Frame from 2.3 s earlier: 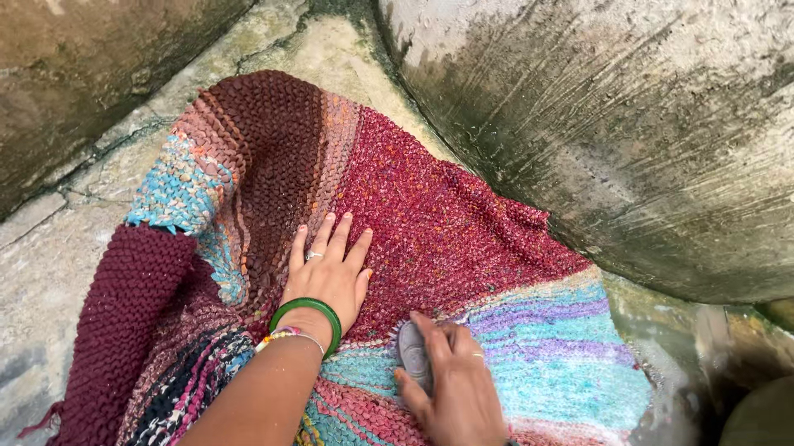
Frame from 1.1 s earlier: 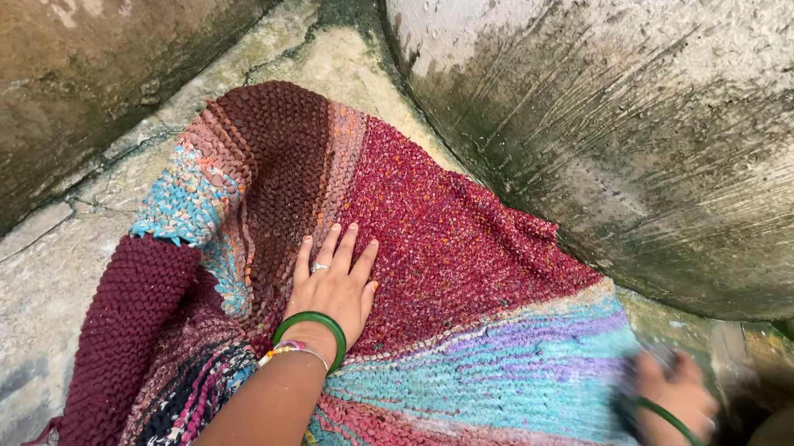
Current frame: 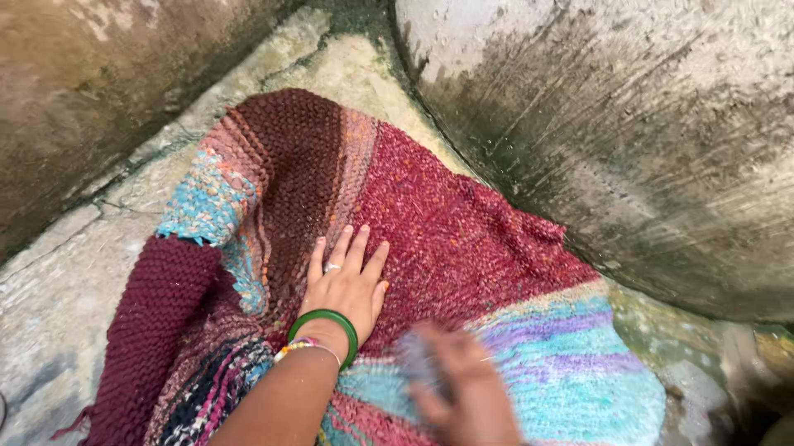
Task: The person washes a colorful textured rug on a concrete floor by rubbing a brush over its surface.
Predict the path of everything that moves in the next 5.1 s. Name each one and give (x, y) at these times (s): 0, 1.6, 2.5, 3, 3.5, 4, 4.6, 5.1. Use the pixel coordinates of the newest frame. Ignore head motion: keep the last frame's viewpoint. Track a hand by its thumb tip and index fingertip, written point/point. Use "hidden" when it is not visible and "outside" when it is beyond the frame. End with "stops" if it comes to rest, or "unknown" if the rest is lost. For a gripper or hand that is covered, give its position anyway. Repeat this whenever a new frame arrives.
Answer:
grey scrub brush: (419, 362) (409, 375) (651, 293) (630, 257) (607, 319) (508, 374) (432, 377) (561, 327)
right hand: (424, 394)/(431, 331) (408, 405)/(414, 351) (706, 214)/(632, 185) (604, 223)/(548, 219) (634, 245)/(593, 235) (530, 364)/(523, 348) (441, 398)/(441, 340) (541, 323)/(577, 307)

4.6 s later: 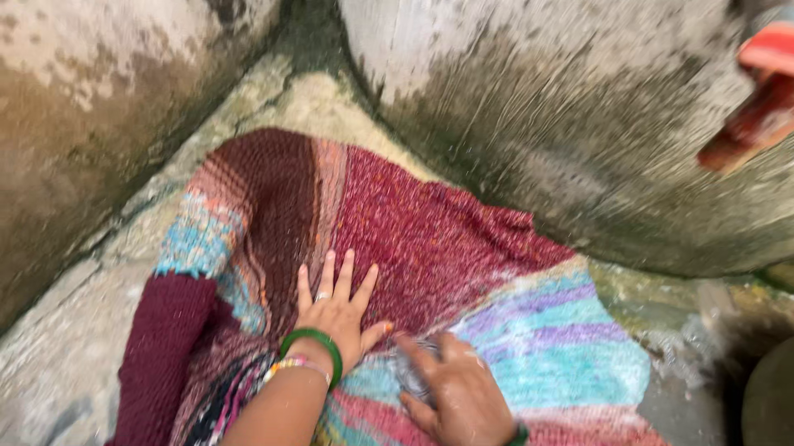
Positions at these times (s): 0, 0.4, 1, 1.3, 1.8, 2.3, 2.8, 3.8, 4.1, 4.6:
grey scrub brush: (416, 369) (531, 308) (352, 367) (417, 342) (333, 380) (578, 362) (505, 332) (566, 307) (596, 306) (615, 308)
left hand: (390, 324)/(374, 263) (388, 318)/(374, 261) (350, 293)/(367, 273) (352, 299)/(369, 274) (353, 301)/(368, 271) (371, 323)/(372, 269) (371, 322)/(370, 271) (466, 335)/(474, 276) (511, 358)/(510, 292) (486, 413)/(488, 335)
right hand: (427, 388)/(420, 334) (512, 307)/(544, 288) (344, 390)/(362, 338) (406, 346)/(426, 332) (346, 366)/(370, 353) (577, 342)/(587, 345) (491, 331)/(502, 324) (557, 306)/(580, 282) (567, 316)/(597, 290) (592, 318)/(610, 285)

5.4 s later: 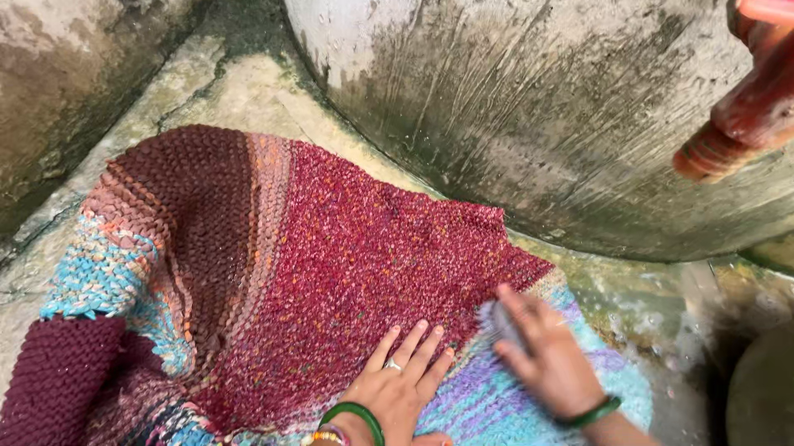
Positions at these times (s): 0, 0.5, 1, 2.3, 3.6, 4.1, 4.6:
grey scrub brush: (505, 326) (480, 348) (562, 368) (533, 342) (452, 383) (504, 364) (553, 420)
left hand: (449, 445)/(448, 353) (446, 442)/(443, 354) (447, 441)/(444, 352) (449, 438)/(446, 348) (443, 426)/(439, 339) stops
right hand: (502, 349)/(510, 287) (489, 361)/(498, 312) (555, 383)/(562, 341) (526, 353)/(538, 315) (459, 392)/(472, 333) (503, 377)/(518, 329) (561, 424)/(561, 369)

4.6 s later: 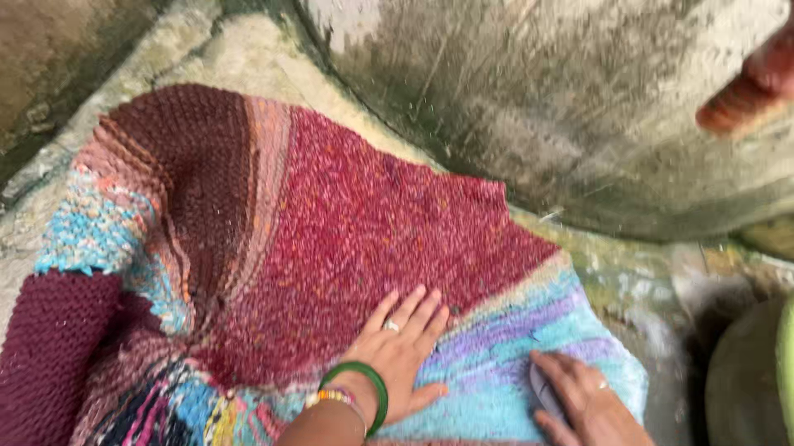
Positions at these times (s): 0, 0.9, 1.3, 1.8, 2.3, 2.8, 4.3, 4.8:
grey scrub brush: (546, 388) (543, 278) (521, 277) (452, 353) (471, 312) (497, 281) (396, 342) (561, 280)
left hand: (443, 387)/(440, 306) (446, 387)/(442, 309) (443, 384)/(440, 305) (440, 386)/(439, 304) (445, 387)/(439, 304) (345, 324)/(306, 248) (323, 310)/(287, 245) (324, 314)/(286, 245)
right hand: (553, 392)/(556, 340) (519, 281)/(552, 253) (514, 292)/(536, 254) (455, 361)/(470, 304) (467, 315)/(497, 271) (483, 289)/(515, 253) (372, 354)/(400, 330) (547, 278)/(585, 260)

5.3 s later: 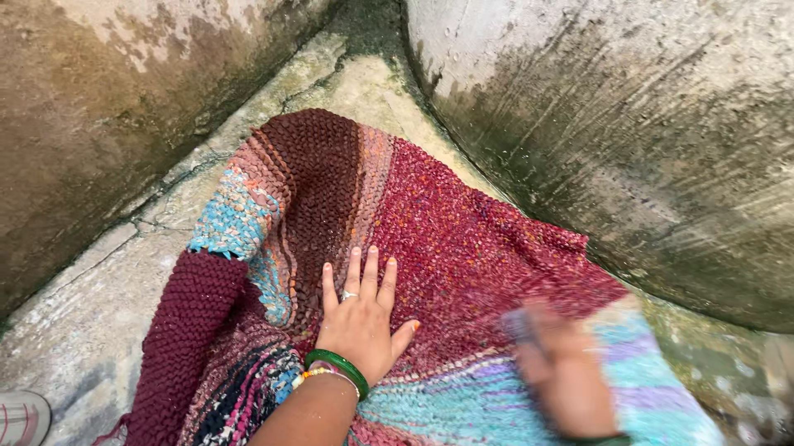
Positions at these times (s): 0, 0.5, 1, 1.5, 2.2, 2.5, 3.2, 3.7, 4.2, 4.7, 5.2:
grey scrub brush: (524, 332) (475, 338) (560, 315) (530, 364) (582, 276) (610, 231) (530, 348) (448, 378) (497, 349) (669, 368) (661, 379)
left hand: (413, 321)/(389, 255) (410, 322)/(387, 256) (410, 322)/(387, 258) (571, 196)/(559, 184) outside outside (569, 211)/(559, 203) (445, 336)/(439, 270) (450, 331)/(445, 269) (446, 333)/(442, 273) (435, 329)/(437, 273)
right hand: (524, 350)/(531, 309) (455, 357)/(488, 303) (541, 320)/(584, 288) (528, 356)/(555, 330) (696, 243)/(649, 215) (619, 249)/(583, 230) (548, 305)/(531, 299) (506, 375)/(524, 339) (517, 350)/(530, 336) (626, 361)/(659, 357) (653, 378)/(678, 357)

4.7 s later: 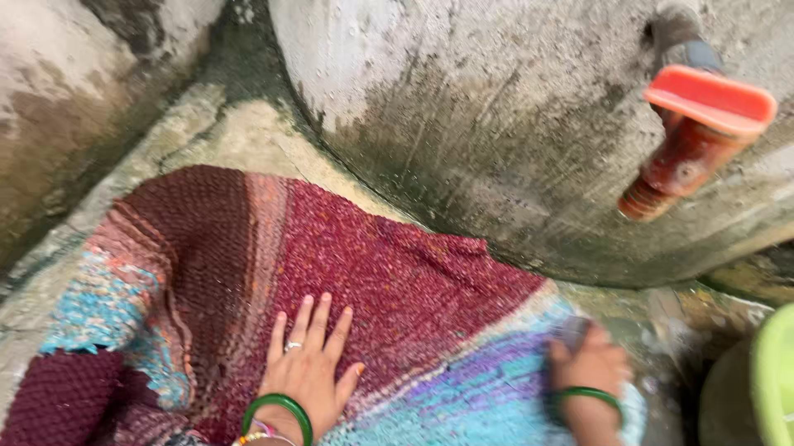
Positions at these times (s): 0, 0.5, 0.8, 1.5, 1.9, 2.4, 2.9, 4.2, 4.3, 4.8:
grey scrub brush: (569, 339) (564, 352) (469, 391) (403, 412) (507, 311) (543, 315) (436, 366) (434, 359) (483, 329) (382, 400)
left hand: (356, 365)/(345, 304) (346, 363)/(340, 306) (351, 360)/(345, 303) (351, 356)/(344, 299) (355, 358)/(347, 300) (350, 357)/(344, 300) (349, 357)/(343, 301) stops
right hand: (535, 342)/(561, 331) (556, 353)/(574, 328) (467, 400)/(492, 356) (409, 428)/(412, 366) (484, 324)/(509, 291) (523, 326)/(542, 294) (444, 391)/(455, 341) (444, 379)/(451, 323) (484, 352)/(496, 306) (398, 434)/(391, 362)

